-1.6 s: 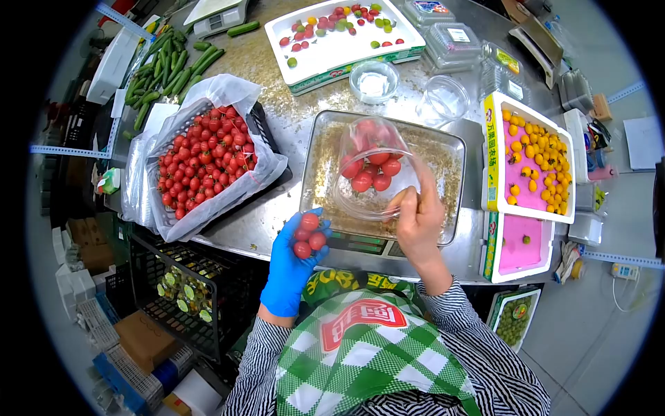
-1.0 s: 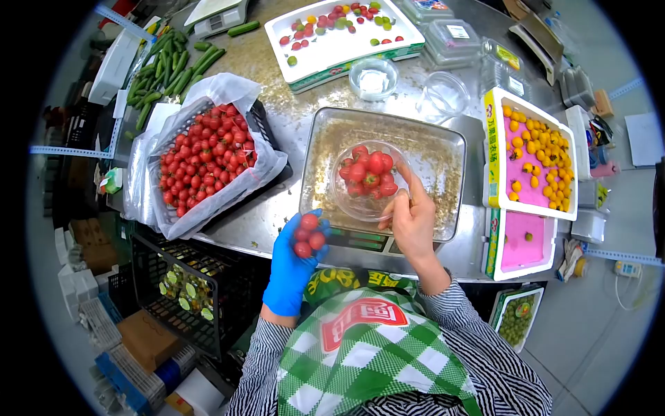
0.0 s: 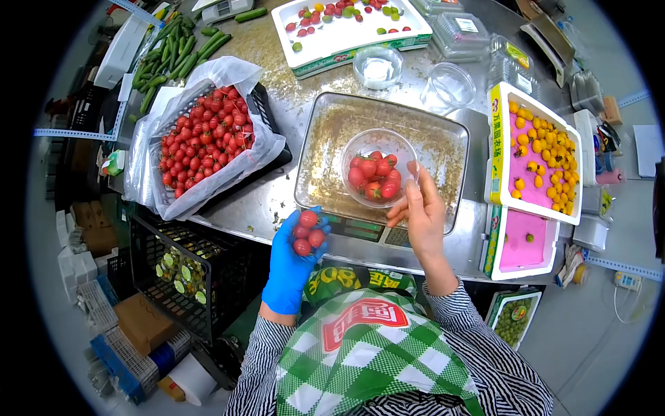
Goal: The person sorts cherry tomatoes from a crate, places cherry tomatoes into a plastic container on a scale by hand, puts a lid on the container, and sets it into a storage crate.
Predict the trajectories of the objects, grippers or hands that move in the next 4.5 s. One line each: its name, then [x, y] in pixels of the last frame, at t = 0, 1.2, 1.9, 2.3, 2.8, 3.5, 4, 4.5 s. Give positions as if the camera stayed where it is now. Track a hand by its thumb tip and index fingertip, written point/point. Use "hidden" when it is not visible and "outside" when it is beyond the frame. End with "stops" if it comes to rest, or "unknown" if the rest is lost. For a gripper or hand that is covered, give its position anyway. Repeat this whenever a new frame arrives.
handful of red cherry tomatoes: [308, 233] hidden [360, 159] hidden hidden hidden hidden hidden
left hand: [293, 213]/[315, 210] [204, 134]/[205, 128] [375, 164]/[379, 142] [243, 120]/[239, 112] [221, 151]/[213, 145] [265, 149]/[262, 129] [521, 227]/[524, 223] [517, 160]/[527, 169]
right hand: [408, 187]/[413, 165] [443, 247]/[447, 238] [514, 226]/[512, 219] [531, 228]/[529, 221] [508, 243]/[506, 236] [548, 223]/[554, 212] [528, 173]/[536, 160] [552, 155]/[562, 139]

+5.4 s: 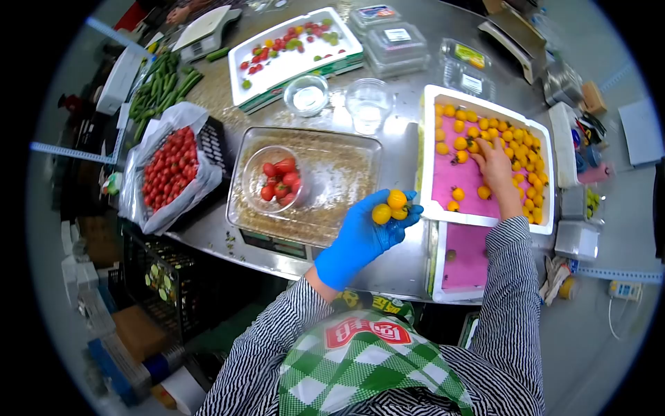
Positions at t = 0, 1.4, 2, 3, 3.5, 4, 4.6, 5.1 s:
handful of yellow cherry tomatoes: [391, 207] [272, 188] stops
yellow cherry tomato: hidden [341, 170] [277, 165] [277, 165] [277, 165] [277, 165] [277, 165] hidden
left hand: [379, 193]/[408, 194] [162, 246]/[166, 236] [168, 242]/[174, 232] [269, 189]/[259, 178] [250, 177]/[248, 172] [273, 201]/[269, 184] [256, 185]/[265, 175] [426, 216]/[414, 185]
right hand: [474, 155]/[478, 140] [285, 189]/[300, 166] [307, 212]/[312, 198] [435, 274]/[435, 271] [429, 275]/[430, 271] [419, 274]/[421, 270] [433, 292]/[436, 288] [521, 221]/[520, 224]

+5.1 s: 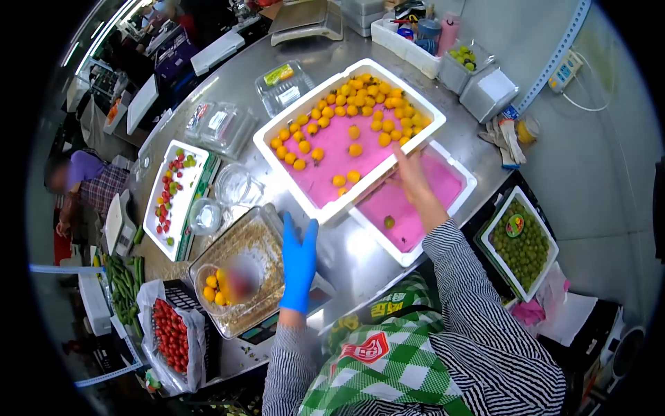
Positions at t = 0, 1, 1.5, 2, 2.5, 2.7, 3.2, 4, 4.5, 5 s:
foam tray of yellow tomatoes: [348, 137] [335, 112] [253, 100] [268, 123] [331, 117] [357, 112] [353, 117] stops
foam tray of green tomatoes: [410, 200] [395, 191] [394, 169] [386, 168] [396, 184] [397, 192] stops
handful of green cherry tomatoes: hidden hidden hidden hidden hidden hidden hidden hidden [378, 212] [363, 218]
left hand: [313, 225]/[290, 213] [301, 194]/[303, 187] [226, 200]/[229, 190] [251, 223]/[251, 214] [289, 207]/[285, 202] [299, 182]/[300, 181] [299, 178]/[299, 176] [312, 201]/[303, 193] [363, 196]/[381, 187] [337, 205]/[358, 184]
right hand: [396, 145]/[410, 144] [406, 131]/[411, 129] [437, 127]/[443, 131] [422, 122]/[429, 125] [417, 132]/[420, 126] [396, 153]/[394, 141] [375, 184]/[371, 168] [407, 194]/[399, 180] [400, 179]/[388, 177] [389, 203]/[384, 183]

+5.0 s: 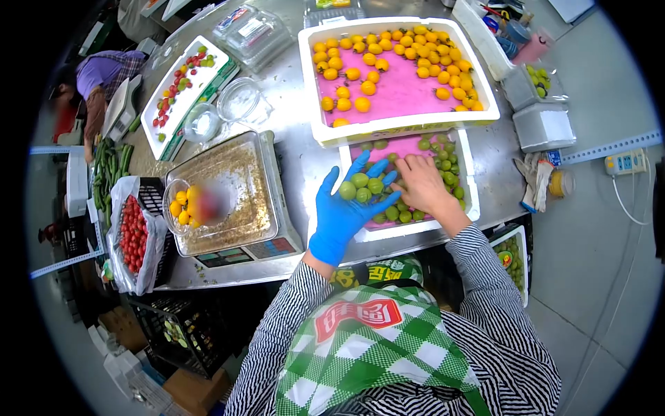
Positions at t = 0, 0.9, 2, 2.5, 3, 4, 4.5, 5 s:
handful of green cherry tomatoes: [361, 187] [311, 208] [182, 221] stops
small handful of green cherry tomatoes: hidden [403, 167] [181, 192] stops
left hand: [337, 167]/[370, 153] [274, 193]/[308, 177] [130, 289]/[130, 273] [139, 301]/[139, 289] [136, 291]/[137, 281] [132, 286]/[133, 276] [171, 239]/[154, 228] [176, 237]/[164, 220]
right hand: [395, 185]/[399, 161] [408, 144]/[379, 146] [273, 194]/[264, 199] [196, 240]/[202, 240] [170, 235]/[164, 224] [189, 214]/[193, 208] [188, 219]/[184, 214] [187, 199]/[180, 189]

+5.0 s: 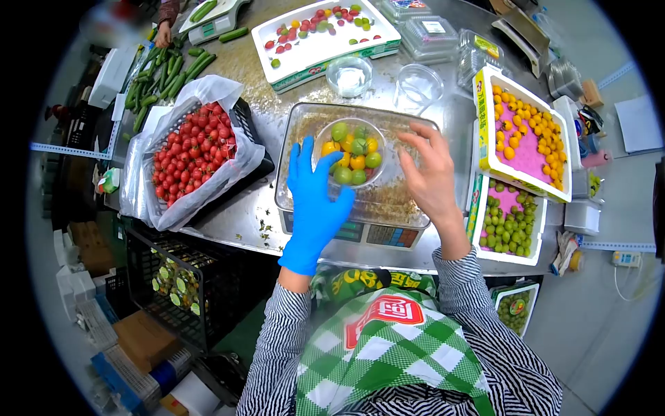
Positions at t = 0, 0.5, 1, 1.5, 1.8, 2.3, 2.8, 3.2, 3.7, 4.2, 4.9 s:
green cherry tomato: [359, 147] [359, 147] [348, 137] [292, 127] [313, 137] [319, 133] [304, 141] [295, 163] [422, 219] hidden hidden
green cherry tomato: hidden hidden hidden hidden hidden hidden [500, 194] [394, 151] [347, 151] stops
left hand: [340, 186]/[338, 156] [337, 162]/[339, 133] [355, 144]/[353, 126] [305, 135]/[303, 119] [330, 146]/[326, 128] [340, 142]/[333, 123] [321, 149]/[317, 130] [305, 171]/[297, 152] [420, 244]/[402, 206] [435, 285]/[434, 265] [376, 179]/[349, 149]
right hand: [404, 154]/[404, 138] [463, 206]/[463, 199] [491, 240]/[492, 234] [486, 246]/[490, 240] [503, 233]/[509, 225] [499, 204]/[504, 203] [517, 202]/[508, 183] [404, 171]/[400, 148] [424, 226]/[414, 213] [499, 224]/[501, 215] [456, 194]/[456, 185]

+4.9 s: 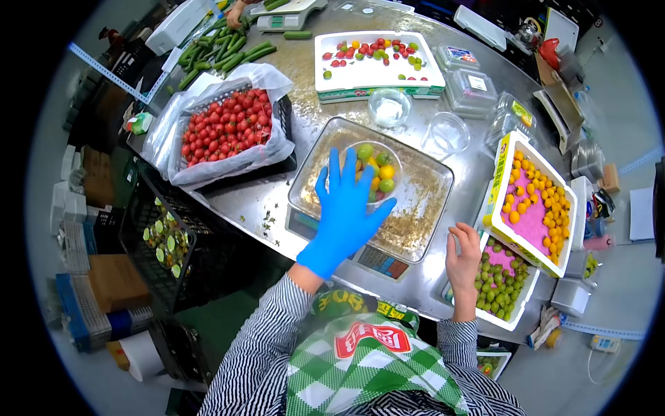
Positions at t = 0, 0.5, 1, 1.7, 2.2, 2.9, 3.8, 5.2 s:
clear plastic cup: [372, 173] [364, 174] [317, 206] [284, 229] [282, 236] [177, 239] [162, 245] [199, 263]
handful of green cherry tomatoes: [358, 188] [358, 188] [310, 224] [277, 252] [272, 259] hidden hidden hidden
green cherry tomato: [367, 170] [367, 170] [329, 206] [289, 229] [279, 246] hidden hidden hidden
clear lid with green label: [390, 107] [390, 107] [390, 107] [393, 109] [377, 116] [172, 232] [162, 237] [196, 264]
left hand: [385, 200]/[369, 167] [319, 198]/[318, 189] [309, 194]/[321, 179] [274, 230]/[286, 211] [300, 244]/[285, 220] [164, 238]/[178, 226] [150, 244]/[160, 235] [204, 271]/[206, 270]
right hand: [453, 239]/[455, 230] [393, 158]/[389, 160] [366, 148]/[362, 147] [390, 120]/[394, 121] [405, 91]/[392, 81] [152, 216]/[156, 211] [144, 229]/[153, 222] [181, 261]/[185, 250]

